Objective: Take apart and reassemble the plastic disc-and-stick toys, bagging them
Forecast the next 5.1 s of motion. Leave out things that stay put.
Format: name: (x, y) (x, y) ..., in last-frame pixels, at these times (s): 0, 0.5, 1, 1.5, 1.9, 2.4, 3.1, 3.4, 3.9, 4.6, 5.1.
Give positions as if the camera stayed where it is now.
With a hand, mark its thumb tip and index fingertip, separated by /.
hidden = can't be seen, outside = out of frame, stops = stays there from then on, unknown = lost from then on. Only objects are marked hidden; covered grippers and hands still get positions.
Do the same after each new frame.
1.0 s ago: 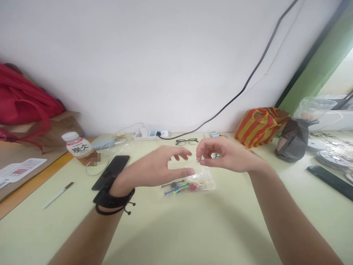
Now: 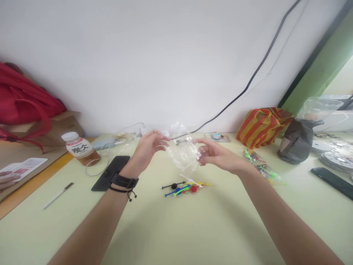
clear plastic bag: (183, 151) (189, 153) (191, 149) (194, 151) (201, 153) (203, 153) (197, 158) (197, 160) (173, 150) (181, 154) (188, 156)
white disc-and-stick toy: (190, 180) (190, 180) (190, 180) (190, 180) (190, 180) (190, 180) (190, 180) (190, 180) (190, 180) (202, 153) (196, 151)
left hand: (165, 136)/(163, 138) (177, 147)/(176, 147) (175, 139)/(180, 137) (178, 138)/(194, 141) (175, 135)/(193, 142) (174, 133)/(194, 138) (206, 184)/(208, 143) (191, 172)/(201, 143) (176, 161)/(171, 138) (177, 162)/(179, 149) (183, 165)/(190, 154)
right hand: (201, 162)/(192, 144) (203, 148)/(206, 142) (202, 139)/(200, 144) (218, 136)/(192, 152) (228, 142)/(191, 150) (228, 137)/(189, 145) (206, 134)/(187, 154) (202, 135)/(186, 157) (191, 165)/(190, 166) (205, 145)/(205, 142) (201, 141)/(203, 141)

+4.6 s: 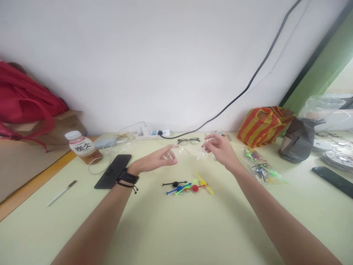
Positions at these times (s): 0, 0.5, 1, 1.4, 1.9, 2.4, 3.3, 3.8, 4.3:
clear plastic bag: (182, 152) (188, 155) (187, 155) (183, 156) (182, 157) (183, 159) (183, 163) (184, 161) (183, 152)
white disc-and-stick toy: (202, 152) (197, 150) (194, 150) hidden hidden hidden hidden hidden (170, 163)
yellow disc-and-stick toy: (203, 183) (203, 183) (203, 183) (202, 182) (208, 160) (193, 154) (183, 166) (182, 164) (174, 159)
left hand: (177, 161)/(180, 148) (184, 163)/(190, 152) (183, 160)/(189, 152) (180, 161)/(185, 153) (179, 162)/(185, 154) (184, 159)/(192, 154) (189, 163)/(198, 159) (184, 155)/(194, 155) (172, 147)/(181, 159)
right hand: (205, 144)/(205, 141) (202, 140)/(204, 140) (200, 148)/(199, 151) (200, 176)/(195, 175) (208, 154)/(206, 153) (197, 146)/(200, 147) (193, 151)/(197, 156) (196, 157)/(195, 160) (200, 148)/(198, 143)

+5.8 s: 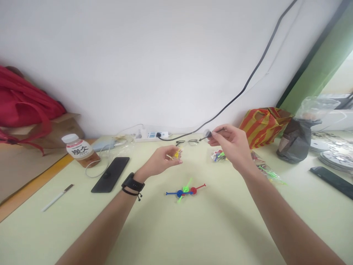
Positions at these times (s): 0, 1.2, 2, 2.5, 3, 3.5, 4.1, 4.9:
clear plastic bag: (186, 153) (187, 154) (184, 157) (187, 160) (186, 164) (186, 164) (186, 162) (182, 159)
yellow disc-and-stick toy: (177, 155) (176, 154) (176, 156) (180, 160) (181, 164) (182, 166) (183, 166) (175, 160)
black disc-and-stick toy: (208, 134) (187, 161) (184, 158) (187, 162) (187, 166) (188, 168) (187, 166) hidden
blue disc-and-stick toy: (180, 194) (180, 194) (179, 185) (185, 184) (193, 156) (195, 150) (193, 159) (181, 160)
left hand: (184, 161)/(182, 157) (181, 158)/(180, 155) (181, 161)/(182, 152) (186, 163)/(186, 157) (189, 167)/(188, 165) (191, 170)/(188, 167) (191, 171)/(189, 164) (186, 166)/(183, 154)
right hand: (213, 132)/(215, 135) (208, 152)/(208, 155) (191, 189)/(191, 192) (193, 185)/(193, 188) (201, 152)/(196, 155) (203, 145)/(202, 146) (201, 157)/(199, 159) (190, 183)/(194, 176)

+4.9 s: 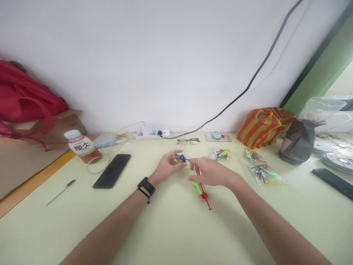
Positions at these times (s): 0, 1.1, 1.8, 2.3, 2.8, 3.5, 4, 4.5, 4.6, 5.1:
clear plastic bag: (183, 157) hidden (189, 163) (189, 161) (188, 162) (192, 162) (192, 164) (191, 160) stops
yellow disc-and-stick toy: (176, 158) hidden (186, 166) hidden hidden hidden hidden (187, 158) stops
blue disc-and-stick toy: (182, 158) hidden (191, 165) (191, 162) (194, 163) (198, 164) (194, 168) (191, 164) stops
green disc-and-stick toy: (196, 184) (200, 151) (189, 157) (185, 162) (187, 162) (189, 163) (187, 166) hidden hidden hidden
right hand: (190, 181)/(195, 174) (202, 146)/(203, 148) (195, 152)/(194, 154) (193, 153)/(192, 157) (189, 161)/(187, 160) (198, 151)/(196, 155) (196, 155)/(194, 158) (196, 152)/(199, 154) (195, 156)/(202, 160) (211, 195)/(211, 197)

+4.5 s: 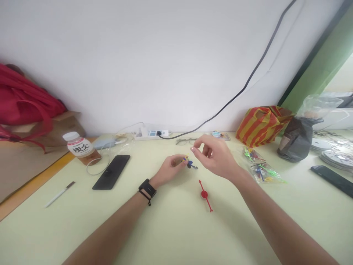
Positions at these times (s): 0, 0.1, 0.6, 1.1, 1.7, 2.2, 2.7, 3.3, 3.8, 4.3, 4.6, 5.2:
clear plastic bag: (190, 160) (189, 159) (188, 161) (190, 164) (190, 166) (186, 167) (188, 164) (188, 164) (189, 167) (183, 161) (185, 159) (185, 156)
green disc-and-stick toy: hidden hidden hidden (188, 165) (187, 166) (183, 168) hidden hidden hidden (178, 164) (180, 165) (180, 162)
red disc-and-stick toy: (204, 194) (204, 194) (208, 197) (197, 143) (192, 161) (189, 163) (187, 164) (186, 166) (183, 163) (181, 160) stops
left hand: (189, 163)/(192, 160) (188, 162)/(191, 159) (189, 164)/(190, 160) (192, 167)/(191, 166) (194, 171)/(188, 171) (193, 169)/(193, 165) (192, 169)/(193, 164) (193, 170)/(195, 164) (193, 174)/(195, 163) (181, 150)/(183, 154) (179, 147)/(182, 150) (177, 147)/(177, 145)
right hand: (194, 152)/(197, 154) (193, 155)/(200, 159) (210, 194)/(209, 196) (199, 141)/(198, 142) (195, 160)/(194, 168) (191, 164)/(190, 166) (192, 171)/(191, 169) (192, 170)/(186, 166) (189, 175)/(183, 174) (199, 145)/(201, 138) (190, 146)/(191, 145) (196, 143)/(192, 144)

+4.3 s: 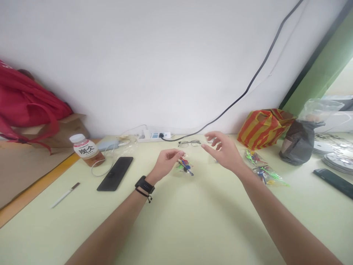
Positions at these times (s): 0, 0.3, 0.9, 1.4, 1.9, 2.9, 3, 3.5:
blue disc-and-stick toy: (188, 168) (192, 166) (191, 165) (195, 169) (194, 166) stops
left hand: (185, 152)/(187, 156) (182, 149)/(186, 152) (181, 149)/(181, 148) (177, 148)/(177, 147) (182, 149)/(181, 142) (179, 152)/(180, 149) (180, 153)/(180, 147) (180, 150)/(179, 149)
right hand: (202, 147)/(204, 141) (194, 149)/(194, 148) (199, 146)/(196, 147) (204, 147)/(200, 146) (202, 147)/(199, 140) (202, 149)/(200, 148) stops

